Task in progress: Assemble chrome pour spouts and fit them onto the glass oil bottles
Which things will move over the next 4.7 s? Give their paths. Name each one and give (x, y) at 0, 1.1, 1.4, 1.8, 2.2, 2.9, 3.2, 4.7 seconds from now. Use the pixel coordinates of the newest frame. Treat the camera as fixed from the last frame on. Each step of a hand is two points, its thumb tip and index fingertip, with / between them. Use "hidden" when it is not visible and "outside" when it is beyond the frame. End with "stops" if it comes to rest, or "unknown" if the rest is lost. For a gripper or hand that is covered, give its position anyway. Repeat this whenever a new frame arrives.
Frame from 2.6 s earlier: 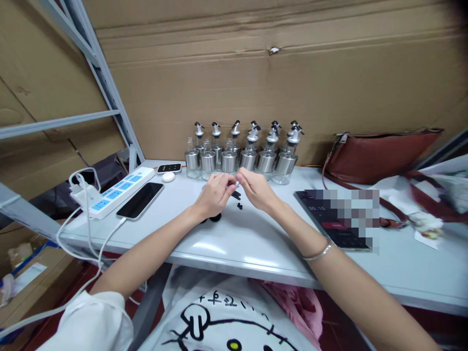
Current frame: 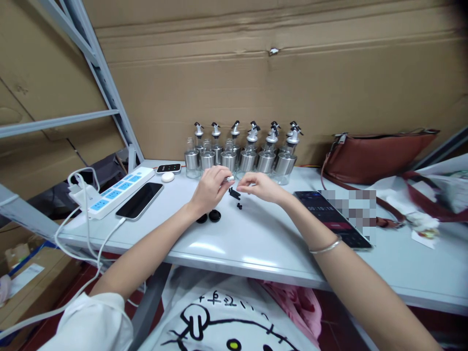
black round spout stopper: hidden hidden hidden hidden (232, 189) (228, 185) (226, 183) (221, 186)
left hand: (233, 181)/(231, 179) (232, 180)/(231, 178) (233, 182)/(232, 179) (232, 182)/(232, 179) (228, 178)/(229, 176) (236, 189)/(244, 178) (228, 177)/(228, 175) (224, 183)/(219, 185)
right hand: (237, 189)/(239, 191) (236, 207)/(240, 211) (235, 208)/(239, 212) (233, 173)/(230, 183) (233, 173)/(239, 181) (224, 174)/(231, 184) (225, 178)/(236, 184) (220, 179)/(230, 186)

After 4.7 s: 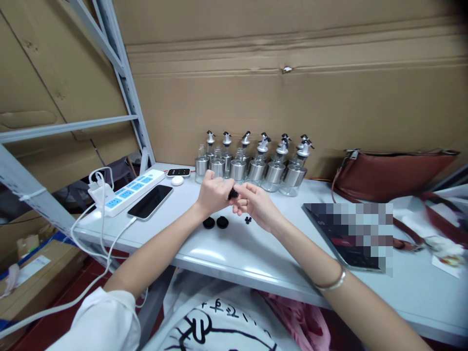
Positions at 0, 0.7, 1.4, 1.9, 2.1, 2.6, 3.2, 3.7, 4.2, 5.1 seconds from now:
chrome pour spout: hidden hidden (214, 182) (223, 192) (225, 192) (224, 192) (223, 192) (223, 192) (220, 180) hidden
black round spout stopper: (233, 193) (231, 199) (243, 189) (229, 212) (226, 212) (219, 217) stops
black round spout stopper: (222, 222) (222, 222) (222, 222) (222, 222) (222, 222) (216, 237) (214, 232) (224, 229) (220, 228) (220, 228)
left hand: (234, 190)/(229, 192) (230, 200)/(228, 200) (220, 182)/(217, 176) (228, 197)/(231, 190) (227, 196)/(231, 191) (228, 196)/(231, 191) (227, 195)/(232, 191) (227, 195)/(231, 191) (227, 179)/(226, 172) (267, 154)/(259, 139)
right hand: (232, 186)/(240, 194) (234, 203)/(236, 207) (241, 191)/(242, 189) (232, 211)/(223, 212) (233, 213)/(221, 208) (214, 238)/(210, 210) (219, 239)/(214, 227) (229, 233)/(230, 231) (225, 213)/(225, 216) (265, 171)/(262, 176)

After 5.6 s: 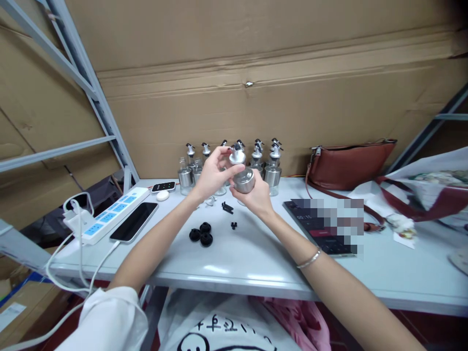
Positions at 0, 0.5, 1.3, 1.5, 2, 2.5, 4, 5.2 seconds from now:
glass oil bottle with steel sleeve: (244, 180) (245, 185) (241, 187) (242, 188) (247, 193) (250, 189) (233, 179) (233, 179)
chrome pour spout: (237, 156) (220, 189) (221, 179) (222, 178) (223, 175) (200, 152) (239, 206) (218, 205)
black round spout stopper: hidden hidden (225, 180) (226, 179) (227, 176) (206, 149) (244, 206) hidden
black spout lever: (240, 145) (210, 200) hidden hidden hidden hidden hidden (223, 198)
left hand: (243, 164)/(234, 153) (233, 201)/(215, 205) (221, 187)/(216, 182) (226, 188)/(218, 179) (232, 189)/(221, 179) (212, 159)/(204, 152) (243, 222)/(247, 211) (223, 212)/(218, 210)
right hand: (230, 189)/(240, 172) (247, 182)/(243, 173) (236, 195)/(237, 178) (235, 199)/(237, 182) (239, 205)/(240, 194) (240, 188)/(248, 178) (231, 205)/(229, 201) (216, 207)/(222, 197)

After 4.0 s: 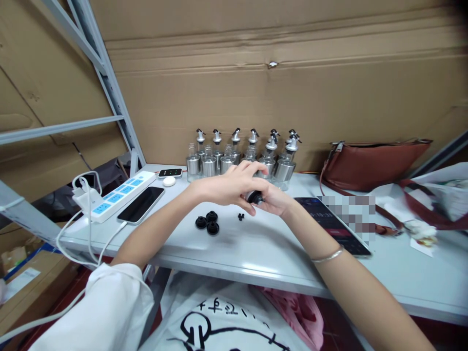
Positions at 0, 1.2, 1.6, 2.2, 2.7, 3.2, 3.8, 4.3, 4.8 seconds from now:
chrome pour spout: (252, 196) (227, 194) (228, 195) (230, 198) (221, 189) stops
black spout lever: hidden (233, 187) (232, 189) (233, 191) (244, 186) (243, 191) (243, 190) (242, 192) (237, 199)
left hand: (255, 213)/(259, 202) (232, 201)/(226, 199) (234, 204)/(223, 205) (236, 206)/(226, 209) (230, 191)/(222, 180) (233, 193)/(226, 181) stops
right hand: (243, 195)/(240, 190) (226, 196)/(232, 186) (225, 198)/(229, 189) (232, 192)/(233, 195) (241, 182)/(246, 185) (248, 189)/(246, 189) (248, 195)/(243, 195) (250, 197)/(242, 198) (249, 198)/(233, 198)

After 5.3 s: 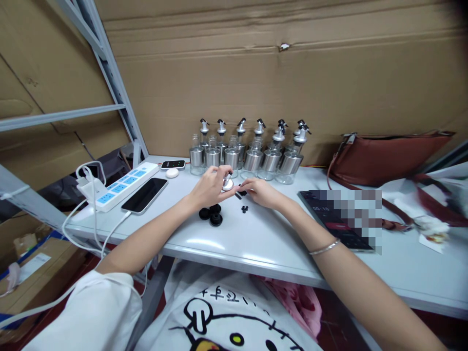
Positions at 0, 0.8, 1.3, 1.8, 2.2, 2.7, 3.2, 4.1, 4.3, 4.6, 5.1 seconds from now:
tiny black spout cap: hidden (238, 187) hidden hidden hidden (239, 188) (243, 199) (242, 205) stops
left hand: (238, 187)/(232, 174) (238, 192)/(233, 177) (240, 197)/(232, 185) (240, 198)/(233, 189) (244, 202)/(235, 189) (240, 197)/(234, 183) (241, 197)/(235, 184) (240, 194)/(236, 182) (239, 193)/(237, 181) (240, 193)/(237, 183) (240, 189)/(237, 181)
right hand: (253, 192)/(236, 192) (249, 192)/(235, 194) (236, 183)/(233, 185) (236, 183)/(240, 191) (237, 175)/(245, 188) (237, 188)/(244, 196) (241, 198)/(246, 202) (234, 183)/(238, 197) (233, 183)/(235, 194) (231, 187)/(239, 186) (235, 180)/(243, 183)

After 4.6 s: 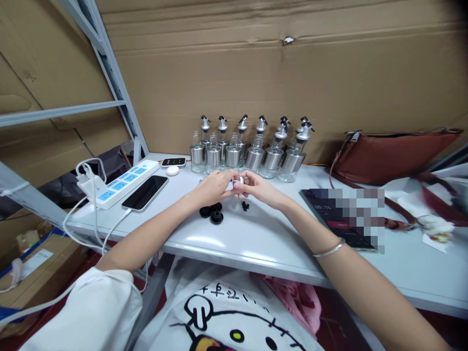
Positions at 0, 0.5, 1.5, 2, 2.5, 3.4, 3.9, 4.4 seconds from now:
chrome pour spout: (235, 181) (236, 179) (234, 178) (233, 177) (232, 178) (227, 178) (233, 174) (227, 173)
left hand: (240, 191)/(238, 181) (241, 187)/(238, 179) (234, 174)/(224, 182) (231, 172)/(219, 181) (231, 171)/(218, 180) (230, 168)/(215, 178) (231, 172)/(223, 179) (226, 166)/(217, 176)
right hand: (232, 185)/(240, 184) (236, 178)/(244, 181) (236, 178)/(242, 181) (234, 180)/(241, 182) (233, 182)/(239, 183) (232, 184)/(234, 186) (240, 167)/(236, 181) (233, 174)/(238, 181)

